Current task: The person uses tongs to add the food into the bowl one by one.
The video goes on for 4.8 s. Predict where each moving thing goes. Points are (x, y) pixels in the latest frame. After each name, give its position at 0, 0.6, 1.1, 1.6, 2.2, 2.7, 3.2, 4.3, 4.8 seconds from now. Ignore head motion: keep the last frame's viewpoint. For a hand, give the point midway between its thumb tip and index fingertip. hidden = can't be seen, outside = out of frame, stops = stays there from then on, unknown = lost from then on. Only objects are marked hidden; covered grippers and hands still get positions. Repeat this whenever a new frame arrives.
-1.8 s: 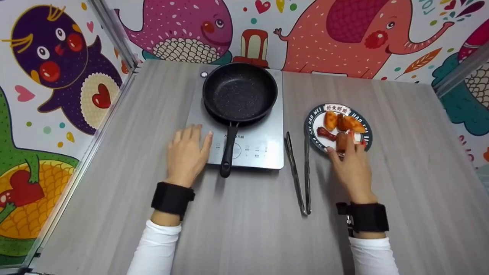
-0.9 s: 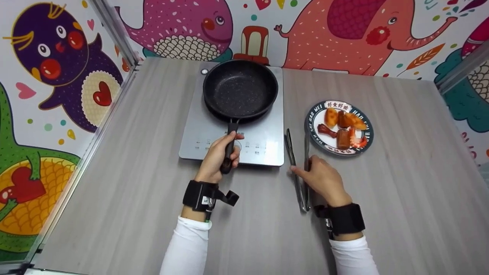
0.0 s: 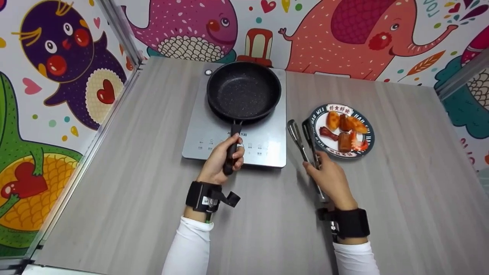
metal tongs: (309, 157) (335, 137) (362, 135) (366, 146) (361, 146) (357, 145) (357, 144) (360, 142) (356, 140)
right hand: (310, 160) (336, 144) (361, 138) (363, 148) (358, 152) (355, 150) (354, 154) (355, 148) (354, 141)

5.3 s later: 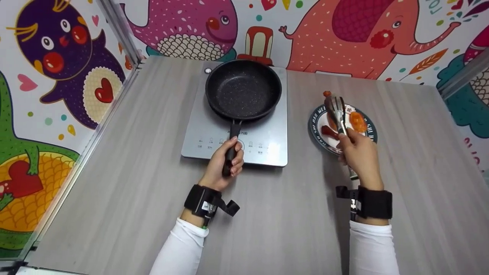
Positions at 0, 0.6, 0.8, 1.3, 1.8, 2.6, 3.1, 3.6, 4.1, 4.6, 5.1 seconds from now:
metal tongs: (344, 134) (302, 112) (285, 108) (265, 99) (251, 95) (241, 99) (245, 101) (258, 100) (277, 107) (302, 118) (317, 122)
orange-brown chicken drumette: (331, 103) (284, 83) (263, 79) (249, 78) (239, 79) (231, 82) (237, 85) stops
right hand: (340, 136) (298, 118) (284, 115) (265, 103) (248, 101) (236, 103) (241, 107) (257, 102) (273, 109) (298, 124) (312, 127)

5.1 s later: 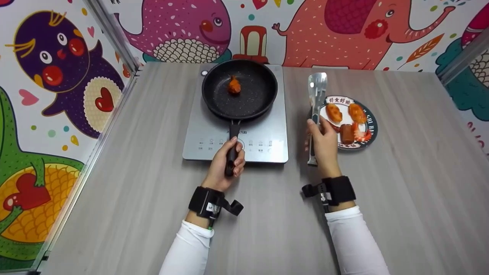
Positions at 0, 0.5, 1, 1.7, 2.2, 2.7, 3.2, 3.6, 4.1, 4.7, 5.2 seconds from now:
metal tongs: (316, 117) (318, 122) (325, 128) (338, 132) (339, 130) (340, 130) (339, 129) (339, 130) (340, 126) (330, 120) (320, 118)
golden chicken wing: (334, 112) (334, 112) (334, 112) (334, 112) (339, 113) (340, 113) (341, 112) (340, 111) (343, 102) (339, 84) (324, 76)
right hand: (311, 121) (314, 126) (322, 125) (334, 127) (335, 128) (338, 129) (339, 130) (339, 129) (338, 126) (329, 122) (317, 124)

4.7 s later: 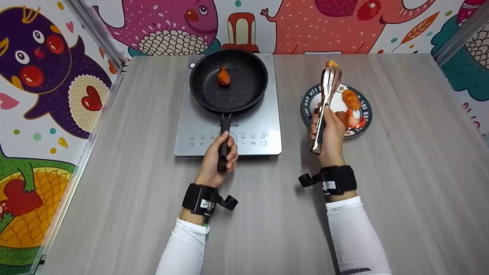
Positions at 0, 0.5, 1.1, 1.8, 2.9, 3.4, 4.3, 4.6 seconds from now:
metal tongs: (323, 108) (313, 107) (304, 108) (290, 102) (261, 85) (252, 87) (238, 88) (239, 89)
golden chicken wing: (332, 70) (315, 63) (300, 64) (277, 59) (240, 59) (233, 70) (220, 72) (220, 72)
right hand: (322, 111) (309, 113) (302, 113) (289, 108) (262, 92) (251, 93) (237, 93) (238, 95)

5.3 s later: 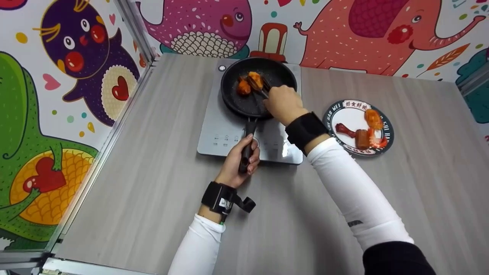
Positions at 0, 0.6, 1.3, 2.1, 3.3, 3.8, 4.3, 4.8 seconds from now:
metal tongs: (270, 98) (277, 102) (301, 122) (328, 154) (371, 164) (380, 166) (382, 162) (382, 154)
right hand: (269, 104) (276, 108) (301, 125) (330, 159) (372, 169) (382, 171) (383, 169) (382, 159)

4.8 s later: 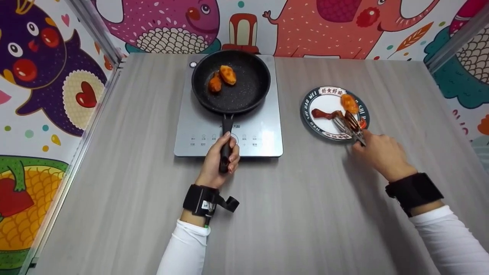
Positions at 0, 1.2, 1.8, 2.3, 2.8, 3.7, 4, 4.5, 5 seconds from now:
metal tongs: (359, 137) (363, 135) (361, 130) (346, 111) (324, 99) (286, 98) (278, 98) (272, 93) (268, 90)
brown rectangular meat chunk: (344, 121) (344, 114) (340, 105) (322, 86) (298, 73) (261, 72) (255, 73) (251, 70) (248, 69)
right hand: (359, 143) (366, 145) (361, 134) (346, 115) (326, 108) (288, 105) (281, 104) (274, 99) (270, 96)

